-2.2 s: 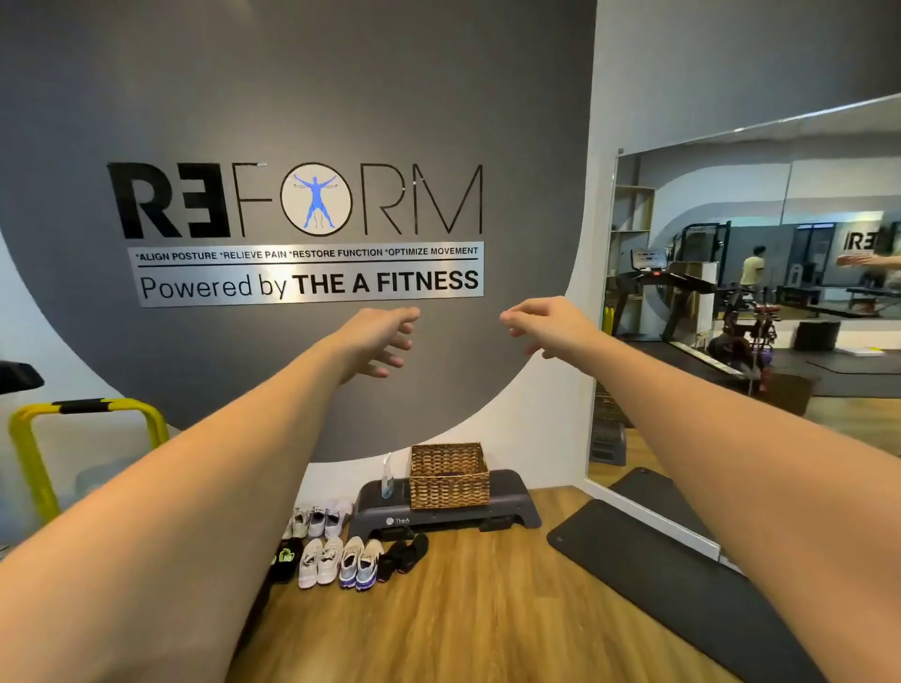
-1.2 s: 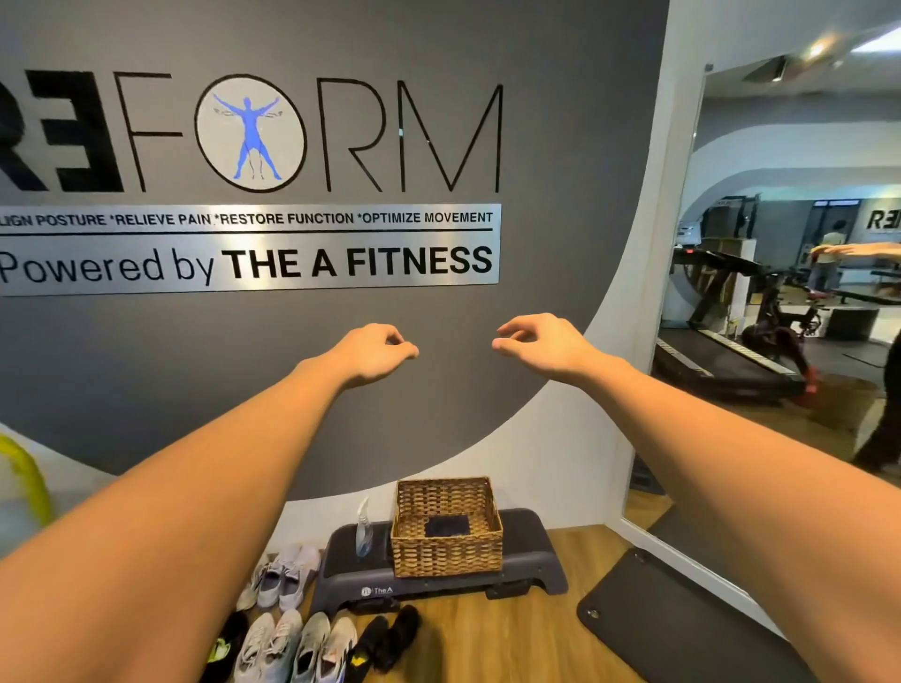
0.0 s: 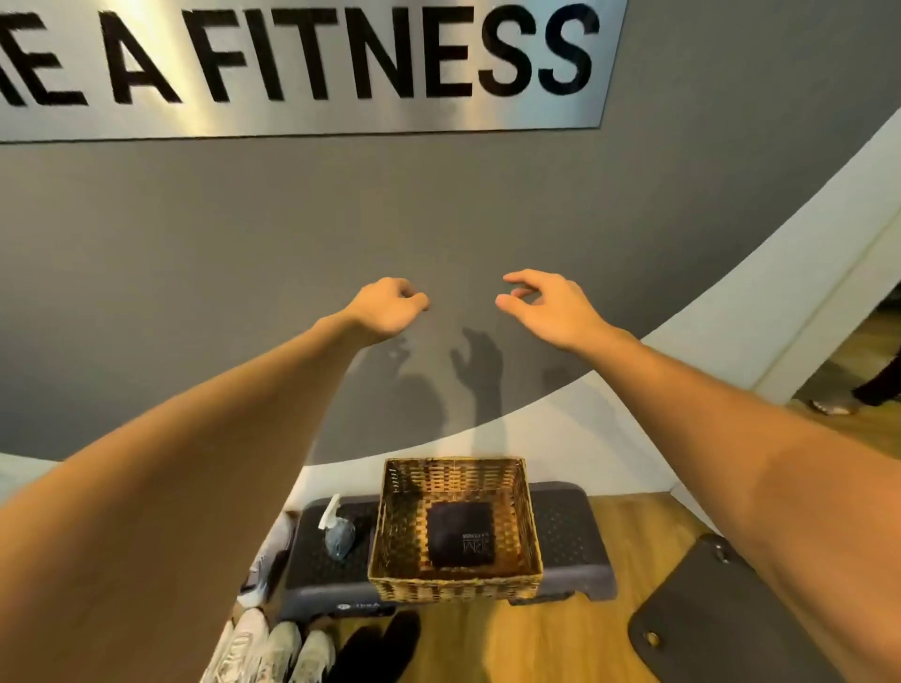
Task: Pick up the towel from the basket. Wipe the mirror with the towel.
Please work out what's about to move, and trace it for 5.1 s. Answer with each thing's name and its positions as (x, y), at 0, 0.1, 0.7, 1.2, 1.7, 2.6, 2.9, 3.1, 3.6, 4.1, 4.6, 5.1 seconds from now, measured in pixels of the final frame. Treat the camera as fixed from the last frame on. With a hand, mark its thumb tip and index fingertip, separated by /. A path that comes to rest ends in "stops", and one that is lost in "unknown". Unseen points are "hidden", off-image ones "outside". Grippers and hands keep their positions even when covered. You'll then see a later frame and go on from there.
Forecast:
folded black towel with white logo: (460, 534) (460, 534) (460, 534) (461, 535) (460, 524) (501, 138) (603, 17) outside outside outside outside outside
left hand: (422, 303)/(418, 317) (436, 307)/(427, 323) (438, 448)/(434, 455) (439, 518)/(425, 525) (443, 505)/(431, 511) (461, 105)/(455, 120) outside outside outside outside outside outside
right hand: (498, 302)/(503, 286) (496, 309)/(501, 297) (475, 443)/(479, 439) (475, 521)/(488, 520) (472, 508)/(484, 513) (548, 107)/(552, 115) outside outside outside outside outside outside

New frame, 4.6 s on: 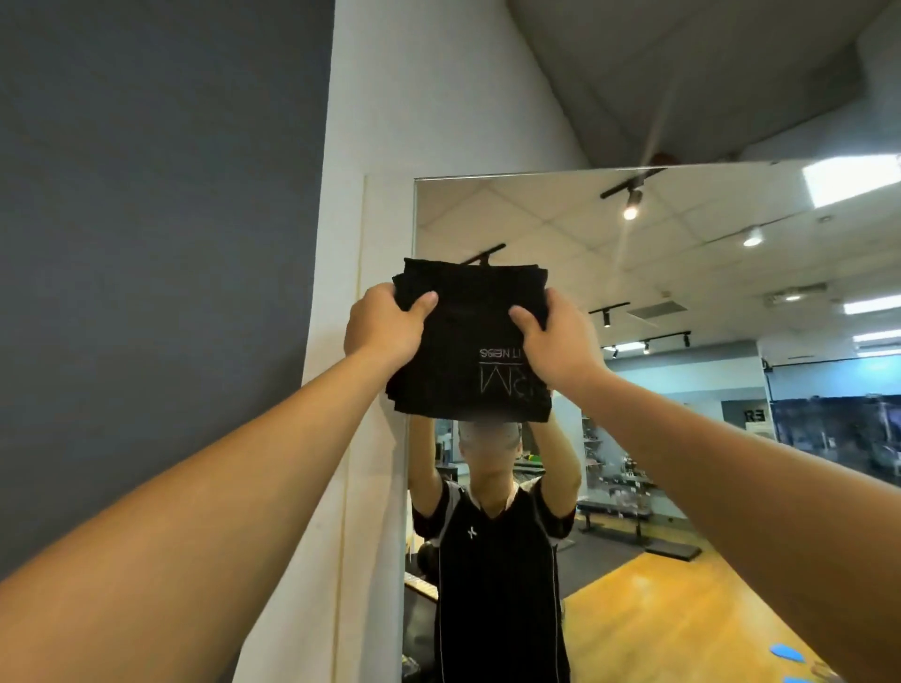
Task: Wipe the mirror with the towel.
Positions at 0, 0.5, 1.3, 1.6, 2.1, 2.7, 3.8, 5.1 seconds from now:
folded black towel with white logo: (470, 339) (480, 276) (470, 284) (472, 287) (465, 269) (469, 228) (573, 212) (727, 206)
left hand: (430, 288)/(414, 295) (441, 231)/(419, 237) (447, 271)/(450, 256) (458, 276)/(456, 246) (456, 261)/(449, 212) (455, 214)/(452, 173) (568, 198)/(564, 158) (729, 192)/(723, 150)
right hand: (507, 301)/(519, 303) (512, 245)/(528, 243) (492, 274)/(487, 262) (467, 283)/(466, 239) (463, 252)/(464, 208) (464, 211)/(464, 174) (581, 196)/(578, 160) (747, 187)/(741, 148)

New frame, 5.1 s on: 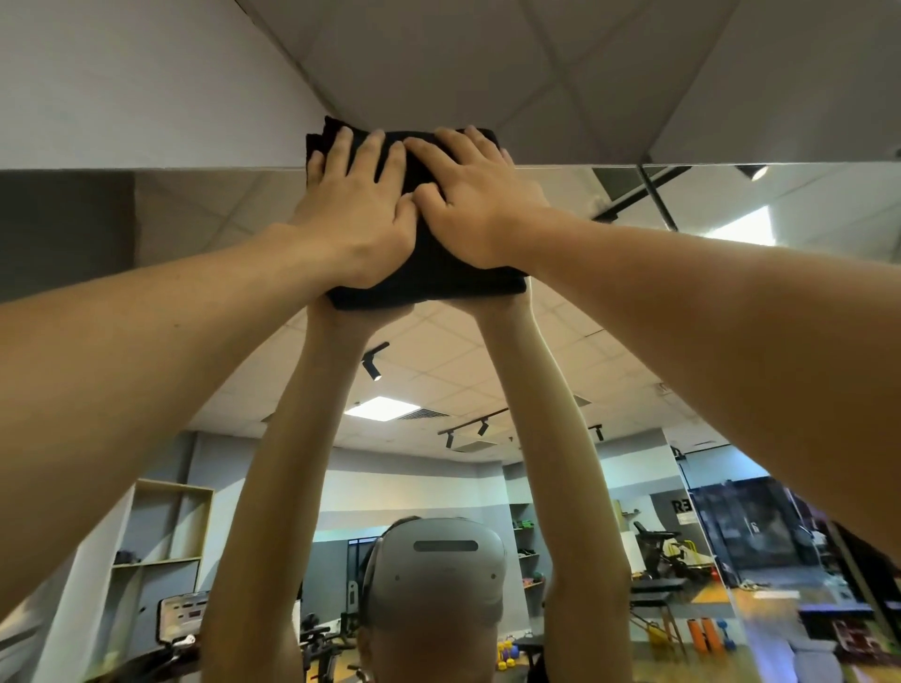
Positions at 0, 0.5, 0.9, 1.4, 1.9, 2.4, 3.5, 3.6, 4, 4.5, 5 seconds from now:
folded black towel with white logo: (418, 217) (568, 213) (589, 219) (608, 275) (593, 295) (515, 299) (152, 322) (137, 319) (4, 324) outside outside
left hand: (407, 191)/(396, 139) (562, 190)/(542, 139) (586, 205)/(567, 152) (612, 274)/(586, 206) (597, 295)/(566, 219) (514, 300)/(479, 225) (124, 323)/(133, 240) (101, 323)/(116, 239) outside outside outside
right hand: (422, 180)/(417, 135) (582, 180)/(565, 138) (608, 192)/(590, 146) (631, 262)/(611, 204) (611, 282)/(589, 218) (522, 287)/(506, 221) (144, 306)/(172, 229) (123, 306)/(153, 230) outside/(22, 233) outside outside

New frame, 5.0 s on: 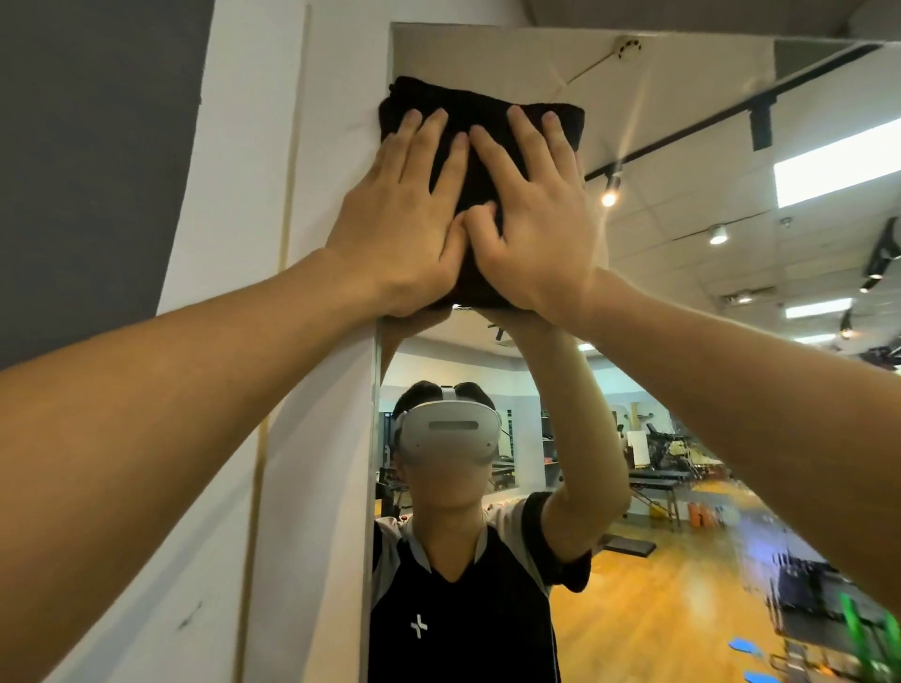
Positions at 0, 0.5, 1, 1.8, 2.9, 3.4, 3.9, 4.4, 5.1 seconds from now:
folded black towel with white logo: (479, 199) (479, 246) (550, 262) (849, 267) outside outside outside outside (653, 411)
left hand: (468, 210)/(455, 129) (472, 270)/(454, 186) (565, 285)/(540, 199) (898, 286)/(859, 206) outside outside outside outside/(876, 336) (649, 454)/(615, 354)
right hand: (479, 202)/(486, 127) (485, 264)/(490, 179) (575, 280)/(571, 194) (883, 283)/(881, 201) outside outside outside outside (660, 446)/(657, 342)

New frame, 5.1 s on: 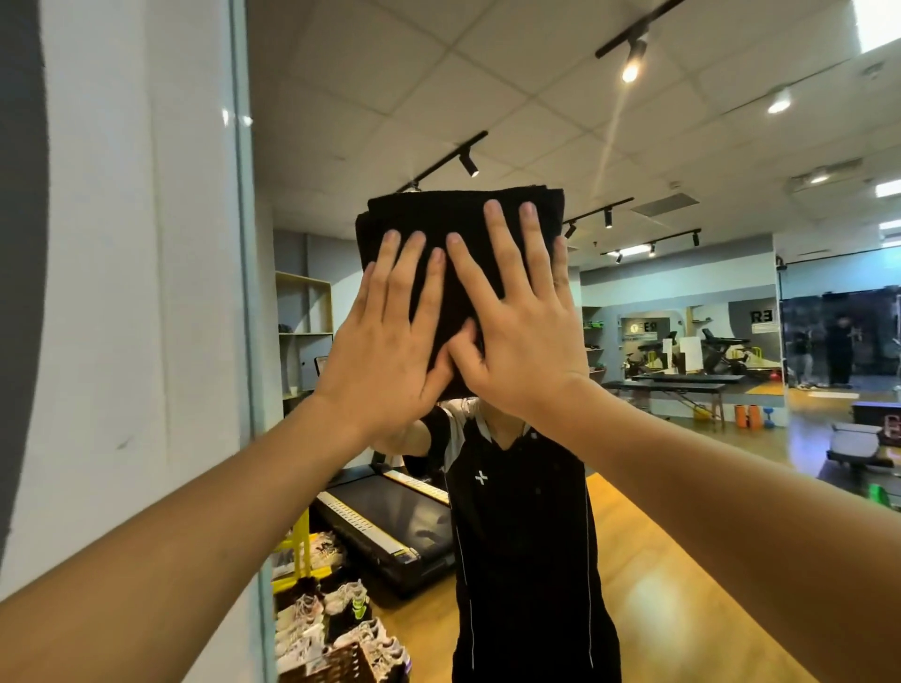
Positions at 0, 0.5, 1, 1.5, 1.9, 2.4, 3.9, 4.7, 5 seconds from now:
folded black towel with white logo: (460, 293) (321, 302) (322, 340) (360, 375) (456, 382) (609, 380) outside outside outside
left hand: (456, 328)/(426, 247) (306, 333)/(285, 257) (310, 381)/(289, 303) (373, 422)/(348, 343) (480, 429)/(454, 346) (637, 429)/(603, 344) outside outside (893, 543)/(868, 448)
right hand: (465, 321)/(464, 233) (317, 327)/(320, 242) (323, 374)/(326, 290) (378, 408)/(385, 332) (476, 410)/(489, 334) (643, 404)/(635, 328) outside outside outside

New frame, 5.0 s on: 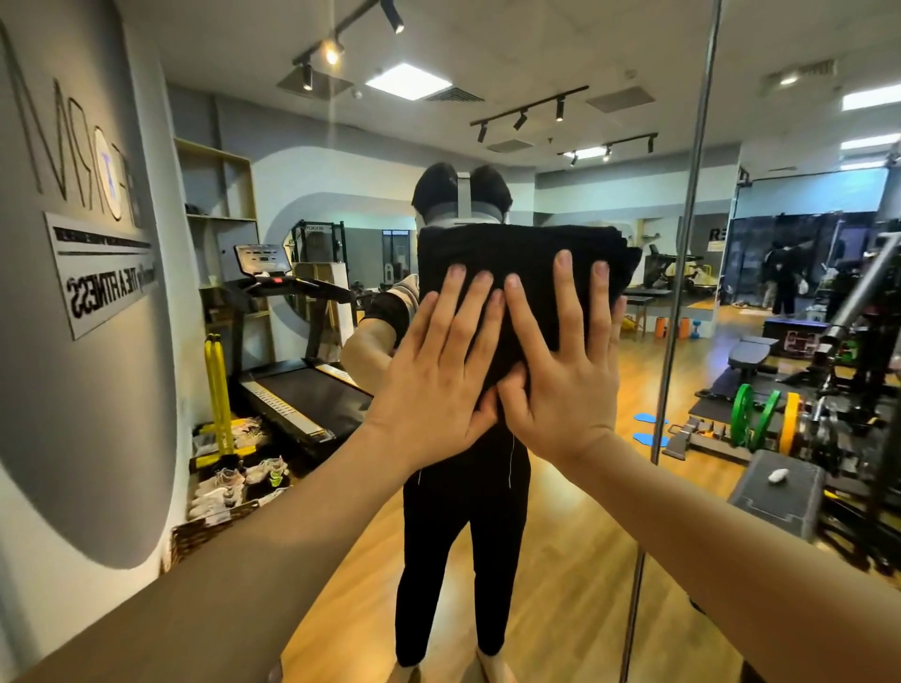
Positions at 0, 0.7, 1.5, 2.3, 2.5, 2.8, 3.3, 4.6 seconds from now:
folded black towel with white logo: (520, 325) (347, 320) (194, 324) outside outside outside outside outside
left hand: (500, 371)/(486, 287) (323, 369)/(307, 282) (167, 372)/(144, 283) outside outside outside outside outside
right hand: (514, 355)/(521, 275) (345, 350)/(343, 269) (179, 353)/(173, 272) outside outside outside outside (12, 433)/outside

